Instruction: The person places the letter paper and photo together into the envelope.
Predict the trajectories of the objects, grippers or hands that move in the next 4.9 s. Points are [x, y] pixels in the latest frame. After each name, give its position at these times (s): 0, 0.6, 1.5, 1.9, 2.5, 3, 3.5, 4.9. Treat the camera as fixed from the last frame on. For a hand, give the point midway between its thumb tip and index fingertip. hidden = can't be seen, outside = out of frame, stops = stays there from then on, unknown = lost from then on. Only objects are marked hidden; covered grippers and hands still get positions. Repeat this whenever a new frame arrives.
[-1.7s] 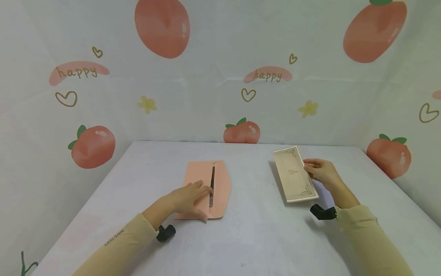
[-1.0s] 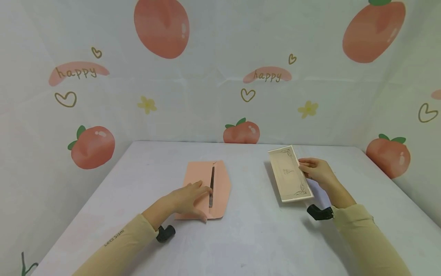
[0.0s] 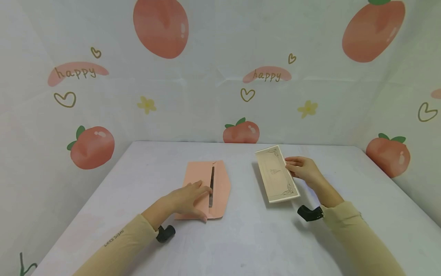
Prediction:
cream letter paper with ornate border: [276, 174] [264, 176] [253, 179] [247, 179] [240, 181] [236, 182] [233, 184] [229, 183]
right hand: [284, 163] [273, 165] [259, 167] [255, 168] [248, 169] [244, 171] [240, 172] [233, 172]

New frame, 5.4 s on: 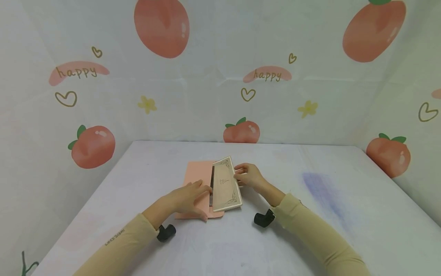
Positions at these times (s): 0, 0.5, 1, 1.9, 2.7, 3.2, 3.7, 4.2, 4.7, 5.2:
cream letter paper with ornate border: [226, 183] [223, 185] [220, 185] [218, 186] stops
right hand: [232, 173] [230, 175] [227, 178] [221, 179] [219, 180] stops

